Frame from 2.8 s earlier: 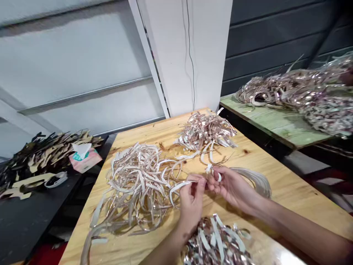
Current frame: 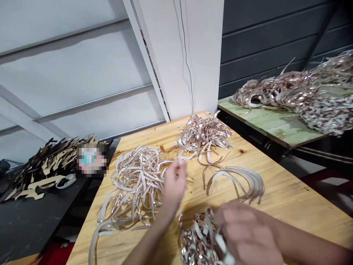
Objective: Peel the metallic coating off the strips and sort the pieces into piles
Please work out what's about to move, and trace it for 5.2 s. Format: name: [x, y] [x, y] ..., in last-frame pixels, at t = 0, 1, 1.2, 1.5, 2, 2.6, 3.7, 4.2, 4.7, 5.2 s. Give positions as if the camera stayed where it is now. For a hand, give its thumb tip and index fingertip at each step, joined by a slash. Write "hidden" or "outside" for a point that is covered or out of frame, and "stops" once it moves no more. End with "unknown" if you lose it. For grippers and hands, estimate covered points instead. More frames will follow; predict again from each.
white strip with metallic coating: hidden hidden hidden [210, 166] [224, 157] [192, 202] [205, 198] [205, 201] [211, 205] [203, 196]
left hand: [189, 162]/[186, 173] [141, 154]/[145, 157] [168, 155]/[170, 163] [198, 171]/[200, 181] [208, 177]/[210, 183] [201, 175]/[205, 184] [198, 176]/[206, 181] [198, 176]/[207, 175] [203, 180]/[211, 177] [199, 175]/[205, 184]

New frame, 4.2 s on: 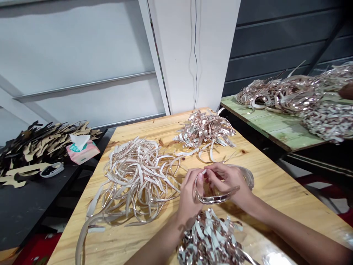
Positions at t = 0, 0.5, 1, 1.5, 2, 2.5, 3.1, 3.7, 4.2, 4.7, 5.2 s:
white strip with metallic coating: [206, 199] [212, 204] [205, 194] [193, 166] [198, 169] [201, 183] [201, 179] [197, 178] stops
left hand: [201, 174]/[209, 173] [206, 178]/[214, 175] [202, 172]/[206, 182] [200, 172]/[198, 188] [202, 178]/[206, 188] [197, 179]/[205, 184] [205, 181]/[205, 189] [194, 175]/[202, 184] [194, 176]/[202, 185] [202, 178]/[206, 189] [196, 175]/[202, 190]
right hand: [207, 171]/[204, 174] [211, 174]/[212, 178] [212, 175]/[213, 177] [206, 179]/[205, 185] [208, 183]/[206, 187] [211, 187]/[211, 191] [203, 181]/[208, 189] [207, 187]/[214, 198] [206, 175]/[214, 191] [203, 180]/[214, 192] [206, 183]/[212, 195]

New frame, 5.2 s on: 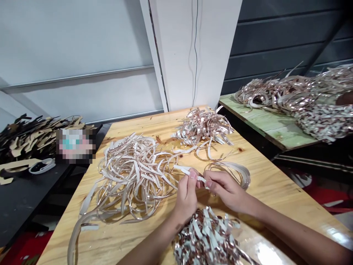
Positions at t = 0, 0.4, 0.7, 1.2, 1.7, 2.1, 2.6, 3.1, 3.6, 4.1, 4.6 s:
white strip with metallic coating: [193, 174] [196, 177] [198, 175] [199, 179] [200, 180] [200, 182] [195, 179] [189, 175] [189, 175] [193, 176] [199, 180]
left hand: [194, 172]/[200, 187] [190, 166]/[195, 180] [203, 174]/[205, 189] [196, 170]/[205, 192] [193, 165]/[201, 188] [195, 164]/[194, 184] [185, 163]/[194, 177] [188, 171]/[200, 180] [200, 173]/[201, 187] [198, 169]/[201, 183] [197, 166]/[198, 181]
right hand: [204, 181]/[210, 193] [209, 184]/[216, 197] [211, 179]/[216, 194] [212, 192]/[218, 206] [217, 199]/[224, 215] [222, 209]/[234, 220] [227, 164]/[233, 189] [202, 181]/[208, 188] [205, 179]/[213, 190] [207, 184]/[216, 195] [213, 189]/[221, 198]

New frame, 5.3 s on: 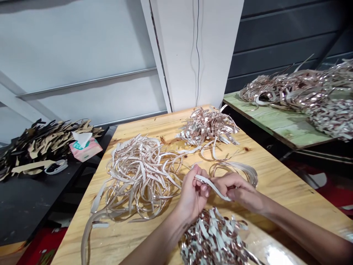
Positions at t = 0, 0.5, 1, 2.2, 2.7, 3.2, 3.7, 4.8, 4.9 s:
white strip with metallic coating: [206, 181] [207, 175] [198, 172] [204, 177] [203, 179] [202, 183] [203, 182] [196, 166] [196, 167]
left hand: [204, 165]/[197, 184] [195, 162]/[195, 178] [198, 168]/[201, 176] [200, 167]/[204, 185] [197, 165]/[203, 178] [198, 163]/[203, 177] unknown
right hand: [225, 198]/[232, 202] [228, 158]/[222, 186] [203, 179]/[211, 187] [211, 192]/[219, 203] [214, 201]/[227, 203] [215, 213]/[229, 215] [227, 215]/[237, 213] [209, 175]/[215, 186] [211, 177]/[217, 188]

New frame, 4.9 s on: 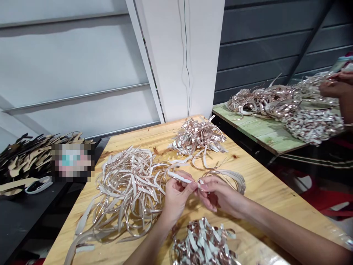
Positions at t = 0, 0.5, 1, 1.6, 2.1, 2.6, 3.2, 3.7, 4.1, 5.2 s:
white strip with metallic coating: [182, 178] [182, 185] [176, 176] [119, 181] stops
bundle of curved metallic strips: [232, 176] [232, 176] [232, 176] [232, 176] [232, 176] [232, 176] [233, 186] [205, 173] [208, 179] [209, 176]
left hand: [197, 181]/[191, 183] [205, 193]/[196, 195] [187, 171]/[179, 182] [127, 153]/[134, 162] [170, 164]/[184, 188] [202, 183]/[208, 202] [214, 194]/[213, 197] [203, 186]/[202, 189] [203, 186]/[205, 187] [199, 183]/[205, 184]
right hand: [199, 187]/[205, 197] [205, 201]/[209, 208] [195, 224]/[202, 224] [220, 236]/[236, 250] [218, 235]/[222, 233] [229, 195]/[228, 195] [240, 165]/[248, 176] [203, 168]/[209, 173] [210, 173]/[209, 175] [215, 174]/[205, 161]

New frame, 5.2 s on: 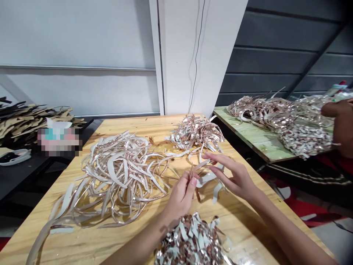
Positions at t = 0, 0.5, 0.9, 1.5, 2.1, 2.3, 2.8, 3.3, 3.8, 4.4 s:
bundle of curved metallic strips: [205, 172] [186, 175] [192, 180] [187, 170] [195, 170] [196, 174] [210, 192] [198, 175] [189, 174] [187, 172]
single curved metallic strip: hidden hidden hidden [223, 207] [232, 227] stops
left hand: [195, 177]/[199, 180] [174, 152]/[172, 166] [180, 157]/[177, 171] [174, 159]/[177, 166] [182, 162]/[181, 173] [182, 162]/[182, 173] [197, 175]/[195, 180] [189, 172]/[193, 175] [188, 174]/[192, 173] [191, 175]/[193, 166]
right hand: [212, 170]/[205, 155] [219, 155]/[210, 150] [216, 166]/[196, 176] [207, 163]/[212, 175] [214, 153]/[212, 164] [222, 146]/[217, 153] [218, 151]/[213, 158] [214, 163]/[211, 169] [200, 179]/[198, 176] [202, 177]/[197, 173]

